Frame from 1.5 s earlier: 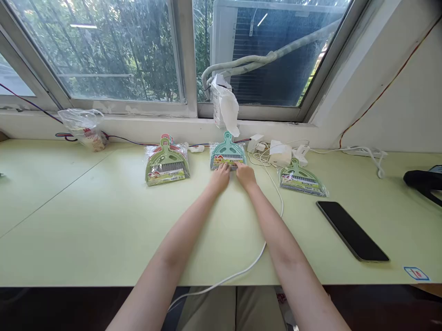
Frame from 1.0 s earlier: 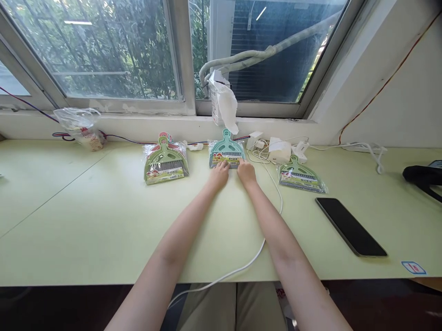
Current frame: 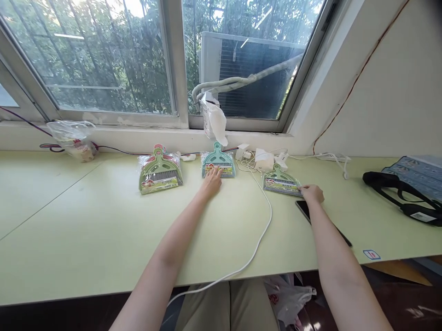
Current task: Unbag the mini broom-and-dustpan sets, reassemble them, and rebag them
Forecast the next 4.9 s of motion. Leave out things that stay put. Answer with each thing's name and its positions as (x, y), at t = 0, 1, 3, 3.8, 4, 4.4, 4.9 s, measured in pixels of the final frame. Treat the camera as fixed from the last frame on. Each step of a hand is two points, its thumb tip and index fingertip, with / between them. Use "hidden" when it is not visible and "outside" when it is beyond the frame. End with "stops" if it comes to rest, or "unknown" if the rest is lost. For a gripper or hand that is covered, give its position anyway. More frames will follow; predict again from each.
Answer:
green mini dustpan: (281, 181) (222, 177) (207, 172) (220, 183) (219, 186) (212, 193) (210, 199)
green mini broom with grey bristles: (282, 182) (223, 179) (209, 173) (220, 184) (220, 187) (214, 194) (213, 200)
colorful paper label card: (281, 187) (225, 190) (214, 183) (227, 195) (226, 198) (225, 203) (224, 207)
clear plastic bag: (282, 182) (223, 179) (210, 175) (219, 185) (215, 188) (207, 191) (204, 198)
left hand: (220, 179)/(223, 169) (205, 176)/(211, 177) (193, 176)/(188, 171) (203, 178)/(206, 180) (196, 178)/(197, 184) (185, 171)/(184, 170) (192, 180)/(191, 182)
right hand: (300, 189)/(302, 190) (245, 178)/(247, 175) (226, 183)/(226, 179) (227, 186)/(230, 186) (225, 188)/(228, 188) (220, 190)/(223, 189) (217, 193)/(220, 191)

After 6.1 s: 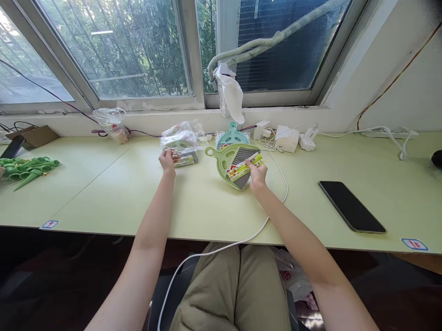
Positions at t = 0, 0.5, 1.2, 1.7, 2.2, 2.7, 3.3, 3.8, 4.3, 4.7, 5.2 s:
green mini dustpan: (233, 164) (231, 166) (219, 154) (219, 156) (228, 160) (227, 175) (215, 154) (222, 177) stops
green mini broom with grey bristles: (235, 164) (233, 166) (220, 156) (219, 158) (228, 162) (236, 168) (244, 163) (258, 180) stops
colorful paper label card: (244, 167) (242, 168) (256, 160) (315, 174) stops
clear plastic bag: (182, 140) (173, 145) (171, 152) stops
left hand: (171, 149)/(174, 151) (170, 155)/(153, 148) (206, 153)/(206, 148) (207, 154)/(207, 149) (220, 161)/(218, 152) (227, 163)/(230, 158) (199, 150)/(201, 154) (212, 165)/(210, 168) (208, 162)/(208, 166) stops
right hand: (246, 159)/(250, 162) (243, 160)/(248, 163) (265, 150)/(260, 154) (296, 154)/(294, 154) (237, 160)/(237, 157) (236, 163)/(241, 165) (244, 156)/(245, 157) (254, 168)/(259, 169) stops

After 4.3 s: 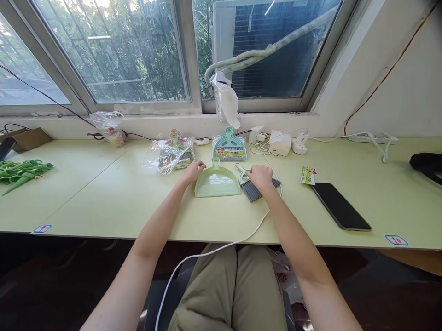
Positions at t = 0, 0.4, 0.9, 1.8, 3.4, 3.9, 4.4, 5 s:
green mini dustpan: (218, 182) (218, 181) (218, 181) (214, 181) (233, 182) (231, 186) (231, 184) (227, 172)
green mini broom with grey bristles: (254, 183) (254, 183) (254, 183) (248, 178) (233, 182) (231, 184) (231, 182) (227, 171)
left hand: (205, 165)/(205, 169) (204, 164)/(205, 168) (206, 165)/(206, 169) (206, 168)/(207, 169) (228, 173)/(229, 168) (228, 176)/(227, 175) (226, 176)/(226, 178) (221, 169)/(219, 169)
right hand: (248, 172)/(253, 174) (248, 172)/(252, 174) (248, 171)/(251, 172) (246, 168)/(251, 169) (233, 168)/(234, 168) unknown

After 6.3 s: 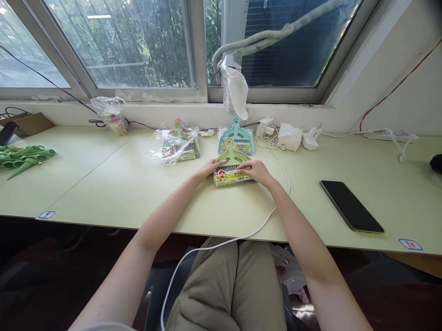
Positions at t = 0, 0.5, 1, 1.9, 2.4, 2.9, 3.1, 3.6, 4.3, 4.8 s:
green mini dustpan: (232, 166) (233, 166) (234, 166) (223, 147) (227, 149) (230, 150) (232, 152) (232, 152) (233, 153) (230, 156)
green mini broom with grey bristles: (232, 165) (233, 165) (234, 165) (225, 148) (228, 149) (231, 150) (233, 151) (234, 152) (234, 153) (231, 156)
colorful paper label card: (232, 177) (234, 175) (235, 175) (231, 156) (234, 157) (237, 157) (238, 158) (239, 157) (240, 157) (236, 160)
clear plastic bag: (174, 146) (174, 146) (174, 146) (174, 146) (174, 146) (174, 146) (174, 146) (173, 147) (192, 138) (199, 139)
left hand: (228, 161)/(228, 164) (229, 172)/(229, 165) (230, 172)/(230, 165) (222, 155)/(215, 149) (226, 157)/(219, 149) (226, 155)/(220, 152) (207, 149)/(201, 140) (191, 153)/(193, 148) (196, 155)/(205, 157) (192, 158)/(200, 146)
right hand: (237, 170)/(236, 170) (241, 168)/(242, 168) (241, 170)/(241, 169) (236, 160)/(235, 160) (236, 160)/(236, 159) (238, 158)/(239, 159) stops

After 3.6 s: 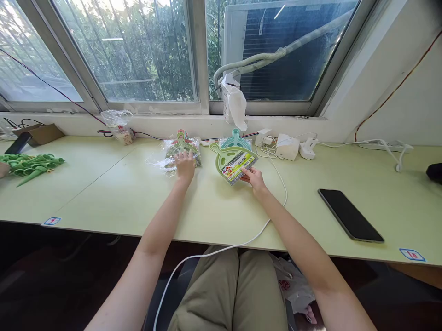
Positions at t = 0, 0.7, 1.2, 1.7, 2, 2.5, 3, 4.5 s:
clear plastic bag: (176, 156) (194, 148) (200, 148) (206, 140) (213, 141) (216, 140) (225, 152) (232, 157)
left hand: (193, 162)/(195, 157) (197, 163)/(206, 166) (194, 167)/(202, 155) (201, 163)/(210, 151) (208, 164)/(219, 154) (202, 149)/(201, 145) (226, 166)/(228, 165) (231, 166)/(231, 164)

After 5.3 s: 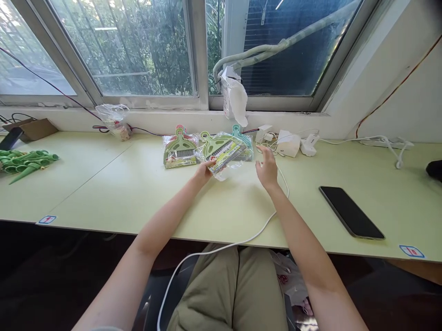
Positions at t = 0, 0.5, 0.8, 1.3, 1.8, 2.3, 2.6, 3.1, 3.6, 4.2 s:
green mini dustpan: (221, 151) (226, 156) (232, 163) (232, 162) (234, 156) (234, 154) (238, 152) (232, 150) stops
green mini broom with grey bristles: (222, 151) (227, 156) (233, 163) (233, 162) (235, 157) (235, 155) (238, 153) (232, 152) stops
colorful paper label card: (227, 157) (229, 163) (235, 167) (234, 167) (238, 163) (236, 164) (238, 161) (232, 161) stops
clear plastic bag: (223, 154) (227, 160) (233, 165) (234, 164) (236, 158) (235, 157) (238, 154) (232, 153) stops
left hand: (218, 162)/(219, 158) (217, 163)/(220, 160) (224, 170)/(228, 169) (225, 174)/(225, 168) (227, 173)/(226, 160) (224, 163)/(225, 156) (229, 165)/(224, 152) (217, 160)/(218, 161) (231, 165)/(209, 150) (225, 165)/(209, 147)
right hand: (256, 158)/(255, 149) (254, 157)/(253, 157) (258, 156)/(257, 161) (255, 157)/(255, 162) (257, 155)/(257, 157) (254, 158)/(253, 160) (257, 158)/(256, 159) (248, 158)/(250, 158) (242, 161)/(252, 157) (242, 164)/(252, 159)

